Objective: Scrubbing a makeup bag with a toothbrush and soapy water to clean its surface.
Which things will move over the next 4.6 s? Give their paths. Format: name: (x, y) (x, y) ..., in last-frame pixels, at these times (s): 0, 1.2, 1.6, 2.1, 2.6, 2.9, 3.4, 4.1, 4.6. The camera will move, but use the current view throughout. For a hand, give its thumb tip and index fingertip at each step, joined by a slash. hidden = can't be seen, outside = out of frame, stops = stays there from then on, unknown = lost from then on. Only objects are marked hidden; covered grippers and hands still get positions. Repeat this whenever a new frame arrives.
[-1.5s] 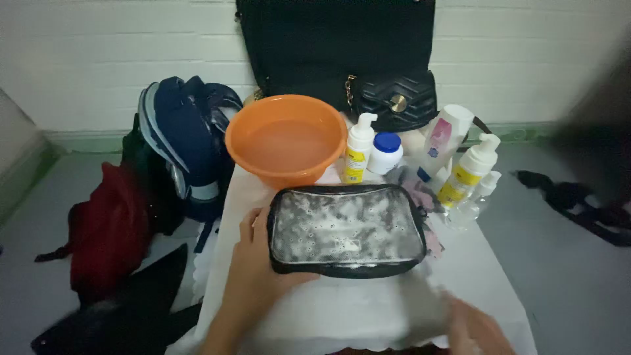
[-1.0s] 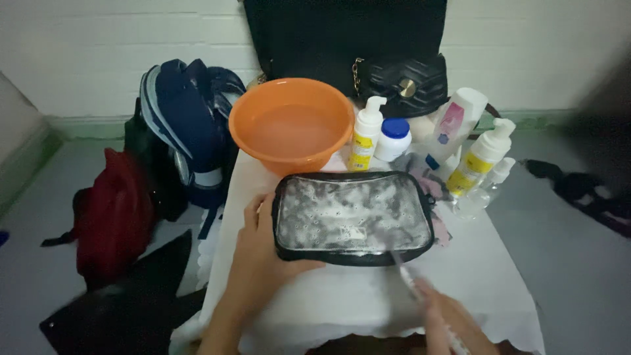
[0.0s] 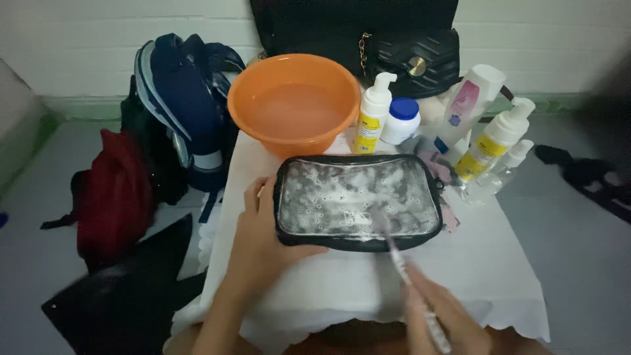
pink and white toothbrush: (404, 274) (370, 269) (347, 257) (318, 271) (312, 256) (332, 243) (352, 244) (365, 250) (404, 240)
left hand: (326, 252)/(276, 177) (326, 249)/(278, 174) (321, 252)/(273, 174) (322, 249)/(266, 172) (315, 237)/(274, 173) (319, 245)/(274, 169) (325, 253)/(276, 172) stops
right hand: (418, 270)/(401, 282) (374, 292)/(373, 289) (349, 275)/(344, 271) (326, 295)/(325, 289) (318, 287)/(310, 272) (332, 259)/(331, 252) (353, 268)/(352, 256) (370, 274)/(368, 264) (410, 259)/(407, 251)

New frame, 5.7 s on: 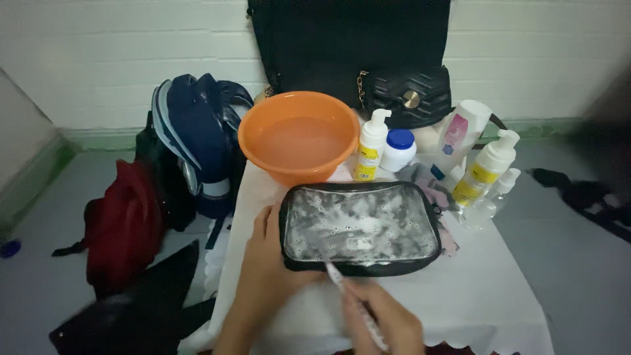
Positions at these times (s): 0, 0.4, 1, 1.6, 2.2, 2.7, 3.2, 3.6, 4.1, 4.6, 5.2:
pink and white toothbrush: (341, 283) (381, 266) (341, 275) (342, 275) (396, 266) (367, 269) (444, 255) (371, 274) (419, 249) (423, 249) (381, 259)
right hand: (346, 306)/(342, 294) (392, 293)/(386, 283) (344, 299)/(341, 289) (342, 304)/(341, 287) (396, 282)/(393, 280) (379, 299)/(368, 286) (446, 277)/(446, 267) (377, 298)/(371, 284) (420, 274)/(420, 267) (428, 268)/(420, 259) (390, 279)/(384, 271)

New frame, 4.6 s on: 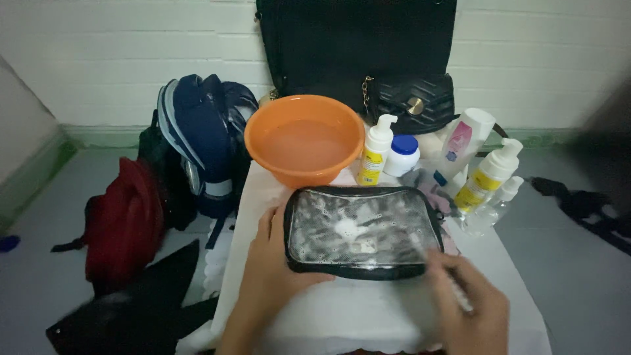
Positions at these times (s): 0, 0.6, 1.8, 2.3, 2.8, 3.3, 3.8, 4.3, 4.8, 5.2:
pink and white toothbrush: (426, 253) (384, 263) (406, 240) (429, 250) (378, 263) (407, 277) (439, 288) (388, 276) (367, 288) (361, 287)
right hand: (431, 273)/(423, 264) (393, 283)/(387, 274) (406, 254)/(405, 244) (428, 268)/(429, 254) (384, 281)/(377, 269) (413, 293)/(415, 290) (444, 334)/(443, 291) (397, 300)/(388, 284) (381, 323)/(371, 295) (379, 325)/(366, 302)

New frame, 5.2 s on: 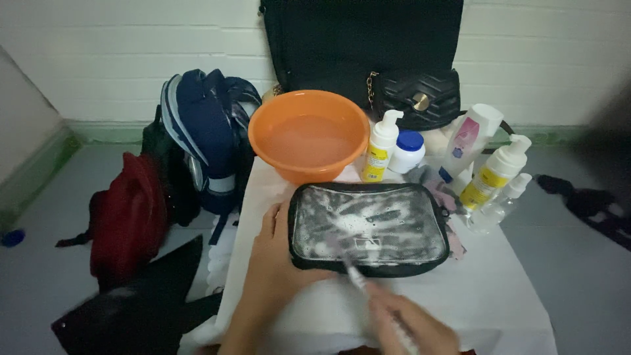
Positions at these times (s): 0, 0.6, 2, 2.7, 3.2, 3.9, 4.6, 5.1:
pink and white toothbrush: (364, 286) (383, 279) (370, 271) (364, 288) (352, 302) (465, 286) (433, 283) (410, 285)
right hand: (382, 324)/(369, 301) (386, 307)/(385, 291) (376, 296)/(375, 276) (373, 313)/(369, 295) (362, 307)/(356, 325) (469, 332)/(469, 293) (439, 342)/(438, 290) (418, 298)/(417, 304)

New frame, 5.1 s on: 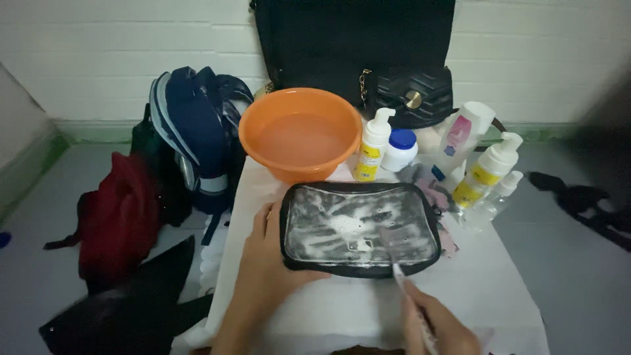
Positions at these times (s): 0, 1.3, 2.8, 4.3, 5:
pink and white toothbrush: (403, 283) (436, 259) (439, 242) (400, 256) (391, 263)
right hand: (412, 296)/(410, 301) (433, 282)/(433, 264) (443, 260)/(443, 245) (408, 272)/(399, 255) (400, 281)/(394, 261)

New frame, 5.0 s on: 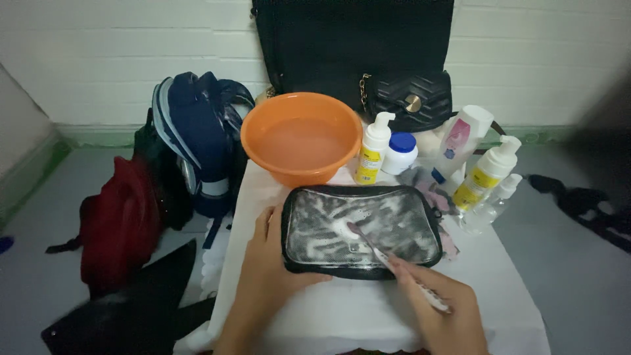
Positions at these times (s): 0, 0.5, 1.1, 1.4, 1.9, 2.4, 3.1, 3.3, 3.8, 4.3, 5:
pink and white toothbrush: (391, 265) (396, 269) (445, 291) (383, 294) (433, 299) (381, 287) (385, 284) (361, 290) (380, 277) (334, 282) (326, 279)
left hand: (331, 281)/(288, 206) (332, 282)/(283, 203) (333, 282)/(282, 203) (330, 283)/(287, 205) (336, 282)/(285, 200) (335, 283)/(288, 205) (333, 285)/(284, 207) (333, 279)/(287, 206) (331, 284)/(284, 205) (330, 274)/(289, 205) (324, 269)/(290, 204)
right hand: (401, 282)/(394, 263) (400, 293)/(401, 276) (454, 297)/(448, 291) (387, 322)/(376, 291) (426, 327)/(429, 297) (391, 324)/(381, 297) (395, 322)/(387, 285) (380, 304)/(362, 294) (388, 298)/(387, 282) (341, 307)/(340, 287) (329, 305)/(327, 276)

